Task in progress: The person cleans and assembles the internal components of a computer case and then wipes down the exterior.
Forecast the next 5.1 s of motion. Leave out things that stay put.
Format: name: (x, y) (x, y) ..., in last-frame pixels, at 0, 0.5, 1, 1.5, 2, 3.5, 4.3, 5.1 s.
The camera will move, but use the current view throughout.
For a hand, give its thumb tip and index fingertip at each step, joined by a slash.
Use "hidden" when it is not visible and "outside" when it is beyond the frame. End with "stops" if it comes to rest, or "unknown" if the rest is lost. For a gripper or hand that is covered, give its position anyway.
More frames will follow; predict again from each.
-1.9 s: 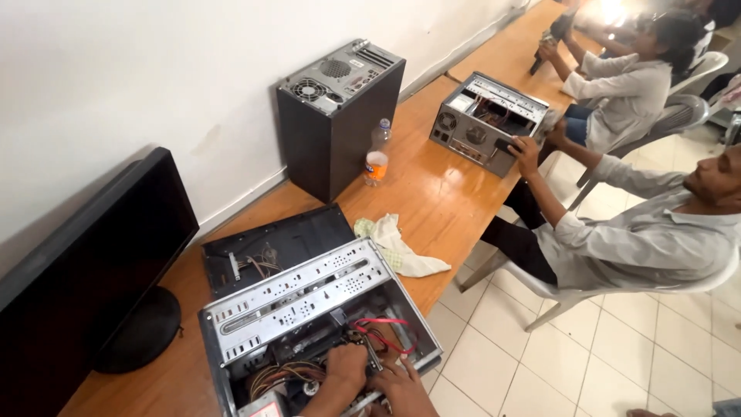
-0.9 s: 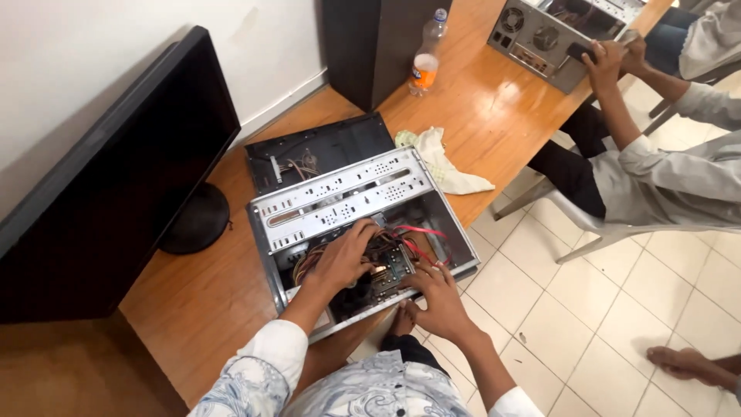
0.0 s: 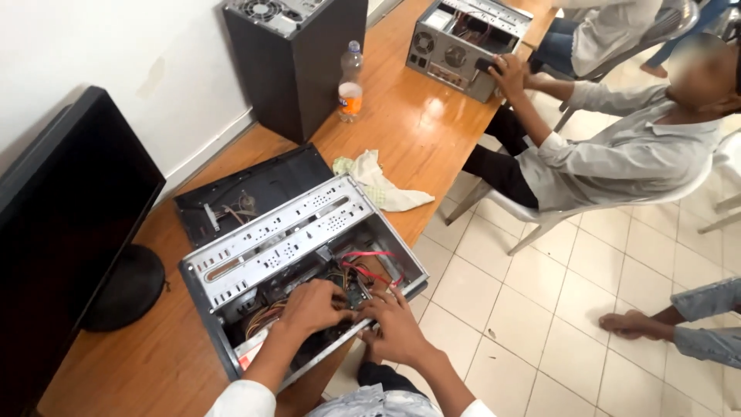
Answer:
multicolored power cable bundle: (266, 319) (267, 313) (271, 310) (275, 309) (277, 306) (268, 314) (265, 316) (266, 306)
left hand: (351, 313)/(345, 300) (349, 313)/(344, 306) (344, 315)/(344, 306) (354, 314)/(356, 293) (354, 300)/(349, 291) (333, 314)/(331, 317) (329, 309)/(328, 314) (329, 311)/(327, 306)
right hand: (364, 337)/(358, 322) (361, 338)/(357, 323) (360, 339)/(355, 317) (360, 338)/(356, 313) (389, 315)/(385, 294) (401, 317)/(406, 290) (394, 321)/(402, 291) (394, 324)/(404, 289)

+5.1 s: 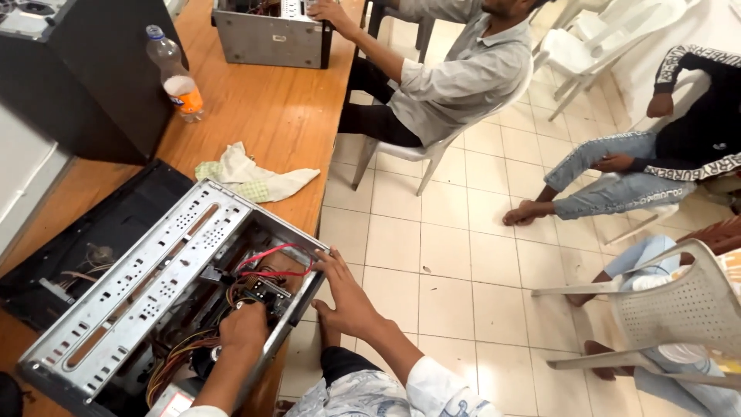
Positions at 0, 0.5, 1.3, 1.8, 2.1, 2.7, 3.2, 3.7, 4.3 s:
multicolored power cable bundle: (185, 350) (187, 351) (202, 340) stops
left hand: (259, 322)/(256, 318) (258, 318)/(258, 323) (268, 306)/(272, 308) (271, 308)/(273, 306) (269, 307)/(273, 308) (273, 309)/(277, 307) stops

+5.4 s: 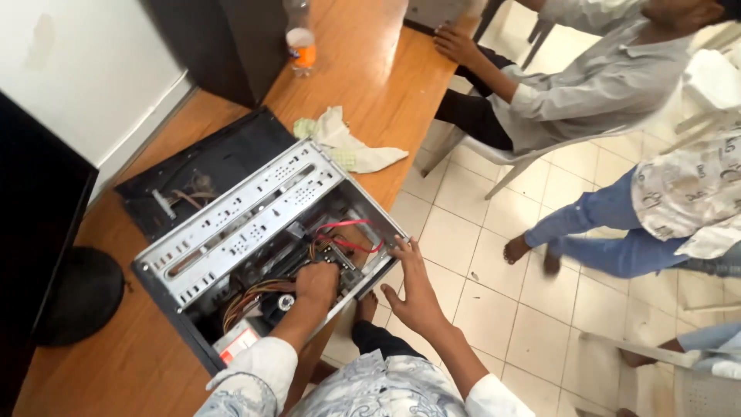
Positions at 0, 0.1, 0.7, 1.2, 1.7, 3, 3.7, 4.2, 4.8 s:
multicolored power cable bundle: (262, 291) (258, 294) (250, 293) (241, 298) (243, 297) (245, 300) (246, 301) (294, 290) (286, 268)
left hand: (328, 277)/(328, 280) (325, 278)/(326, 280) (312, 264)/(311, 256) (312, 266)/(309, 264) (325, 288)/(317, 287) (305, 269)/(308, 258) (304, 273)/(305, 261) (274, 263)/(275, 249) (284, 277)/(280, 267)
right hand: (383, 289)/(389, 252) (382, 290)/(389, 252) (386, 277)/(395, 238) (349, 245)/(339, 229) (311, 263)/(311, 235) (316, 259)/(311, 251) (329, 258)/(319, 249) (337, 255)/(325, 243) (320, 257)/(315, 247)

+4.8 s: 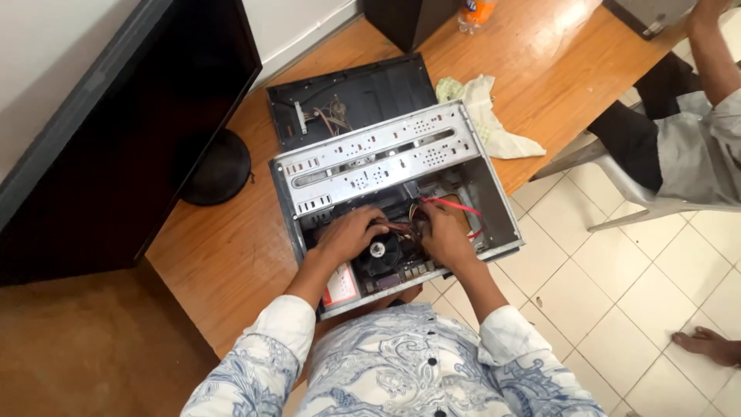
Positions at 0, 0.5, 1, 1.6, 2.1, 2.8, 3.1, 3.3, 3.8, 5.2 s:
black case front panel: (351, 100) (351, 100) (337, 113) (338, 115) (349, 122) (363, 113) (361, 116) (358, 120) (353, 127) (358, 125)
multicolored power cable bundle: (388, 225) (361, 235) stops
left hand: (386, 232)/(383, 221) (376, 188)/(379, 187) (339, 116)/(314, 75) (332, 123)/(306, 84) (329, 118)/(326, 99) (344, 112)/(351, 96) (360, 125)/(358, 108) (358, 127)/(353, 118) (351, 132)/(341, 125) (376, 136)/(364, 122)
right hand: (422, 227)/(420, 216) (452, 228)/(449, 213) (443, 236)/(444, 228) (442, 239)/(441, 234) (441, 241)/(440, 236) (443, 234)/(440, 222) (444, 234)/(443, 229) stops

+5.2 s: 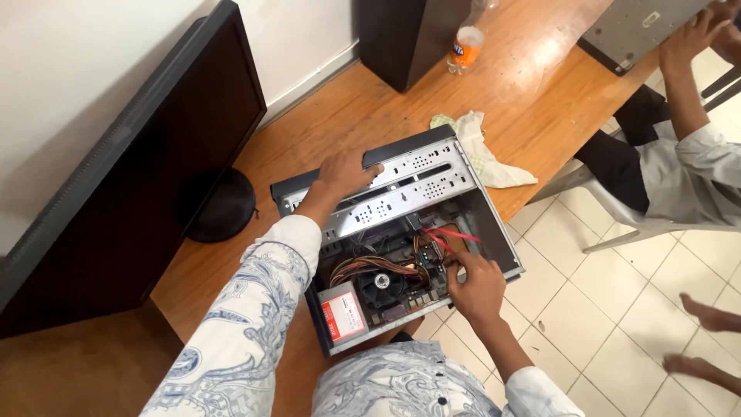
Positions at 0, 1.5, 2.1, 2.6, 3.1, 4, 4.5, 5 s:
open metal computer case: (397, 241) (395, 242) (393, 248) (398, 251) (391, 253) (389, 251) stops
white and green cloth: (484, 154) (473, 149) (521, 252) (454, 300) (385, 329) (348, 306) (341, 311) (344, 315)
left hand: (381, 169)/(369, 156) (332, 240)/(275, 221) (324, 230)/(262, 216) (324, 229)/(275, 216) (317, 227)/(272, 213) stops
right hand: (455, 264)/(452, 262) (463, 188)/(467, 176) (532, 239)/(522, 233) (466, 318)/(465, 287) (392, 342)/(396, 326) (352, 343)/(342, 316) (359, 349)/(348, 335) (358, 353)/(350, 335)

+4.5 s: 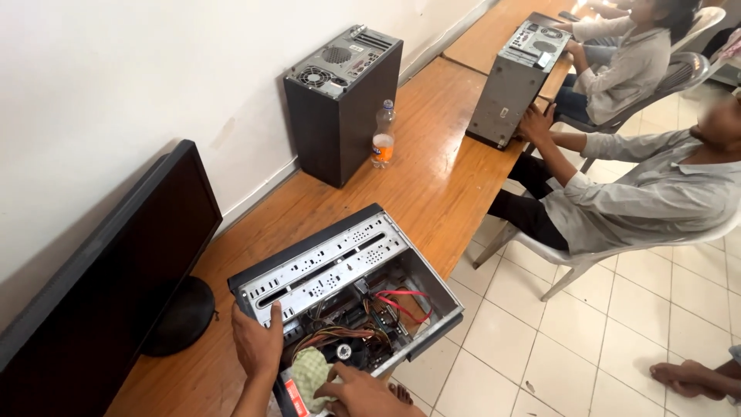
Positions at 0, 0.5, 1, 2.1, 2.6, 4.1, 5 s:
white and green cloth: (310, 374) (313, 377) (313, 377) (312, 373) (308, 375) (388, 243) (347, 257)
left hand: (278, 303)/(233, 302) (276, 304)/(233, 303) (276, 304)/(235, 303) (277, 303)/(235, 301) (278, 303)/(234, 302) (274, 300)/(235, 281) (258, 296)/(235, 278)
right hand: (333, 409)/(321, 398) (332, 413)/(323, 396) (334, 412)/(324, 394) (328, 411)/(320, 393) (327, 415)/(315, 397) (373, 254)/(371, 238) (364, 256)/(348, 253)

